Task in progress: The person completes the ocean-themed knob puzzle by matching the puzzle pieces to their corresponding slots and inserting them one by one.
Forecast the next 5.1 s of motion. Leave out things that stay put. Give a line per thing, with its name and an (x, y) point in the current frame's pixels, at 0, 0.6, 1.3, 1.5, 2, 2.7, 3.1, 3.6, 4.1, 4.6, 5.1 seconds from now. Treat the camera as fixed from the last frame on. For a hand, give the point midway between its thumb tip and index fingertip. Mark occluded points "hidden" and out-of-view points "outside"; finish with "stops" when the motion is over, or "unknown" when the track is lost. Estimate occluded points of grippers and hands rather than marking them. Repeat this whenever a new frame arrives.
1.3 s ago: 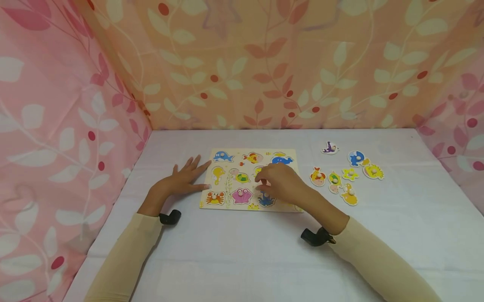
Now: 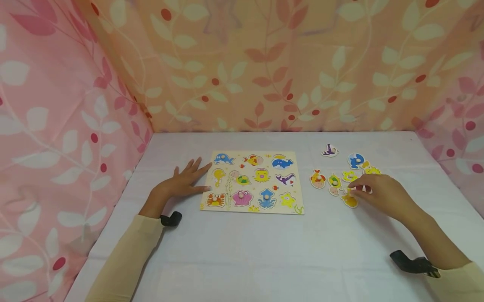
yellow seahorse puzzle piece: (350, 200) (350, 199) (352, 202) (353, 203) (354, 204) (354, 204) (355, 202) (356, 203) (353, 199) (325, 191) (290, 189)
right hand: (351, 194) (351, 198) (356, 207) (356, 208) (355, 206) (356, 206) (357, 206) (356, 207) (354, 202) (326, 194) (290, 190)

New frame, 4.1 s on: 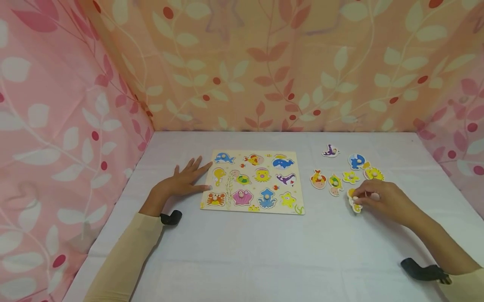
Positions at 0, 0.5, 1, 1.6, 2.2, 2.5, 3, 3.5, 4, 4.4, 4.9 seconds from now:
yellow seahorse puzzle piece: (354, 200) (325, 191) (291, 188) (258, 181) (232, 178) (223, 177) (217, 177) stops
right hand: (354, 202) (326, 194) (290, 190) (256, 183) (230, 179) (221, 178) (214, 176) (213, 178) (213, 177) (218, 174) (240, 182)

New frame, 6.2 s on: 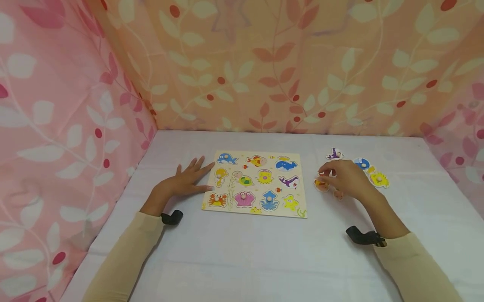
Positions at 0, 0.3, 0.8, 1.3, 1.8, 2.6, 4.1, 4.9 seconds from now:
red and yellow fish puzzle piece: (321, 183) (322, 182) (322, 182) (319, 182) (317, 183) (316, 180) (277, 165) (258, 160)
right hand: (319, 178) (323, 182) (323, 184) (320, 184) (318, 184) (318, 180) (276, 165) (259, 159)

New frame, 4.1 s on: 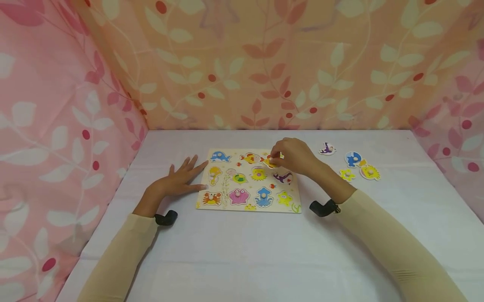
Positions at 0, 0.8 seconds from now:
red and yellow fish puzzle piece: (271, 162) (252, 157)
right hand: (269, 162) (253, 156)

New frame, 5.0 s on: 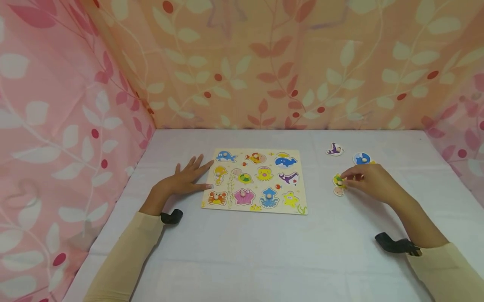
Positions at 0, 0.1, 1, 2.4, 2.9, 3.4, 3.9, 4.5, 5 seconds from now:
green turtle puzzle piece: (339, 184) (339, 183) (339, 185) (334, 189) (334, 189) (336, 189) (330, 190) (307, 187) (278, 179)
right hand: (343, 182) (342, 184) (340, 184) (337, 189) (336, 189) (337, 191) (331, 192) (308, 190) (277, 181)

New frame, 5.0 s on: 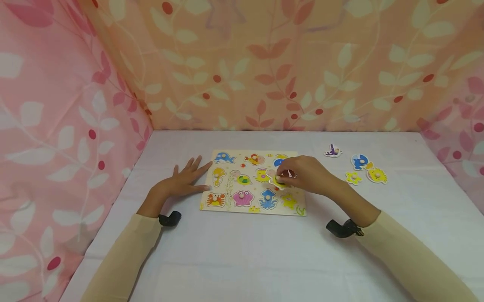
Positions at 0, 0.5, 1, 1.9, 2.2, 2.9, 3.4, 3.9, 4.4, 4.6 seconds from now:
green turtle puzzle piece: (277, 180) (259, 177) (249, 178) (242, 178) stops
right hand: (276, 182) (258, 178) (248, 178) (240, 178) (238, 178) (237, 178) (237, 178) (250, 175) (265, 175) (270, 176)

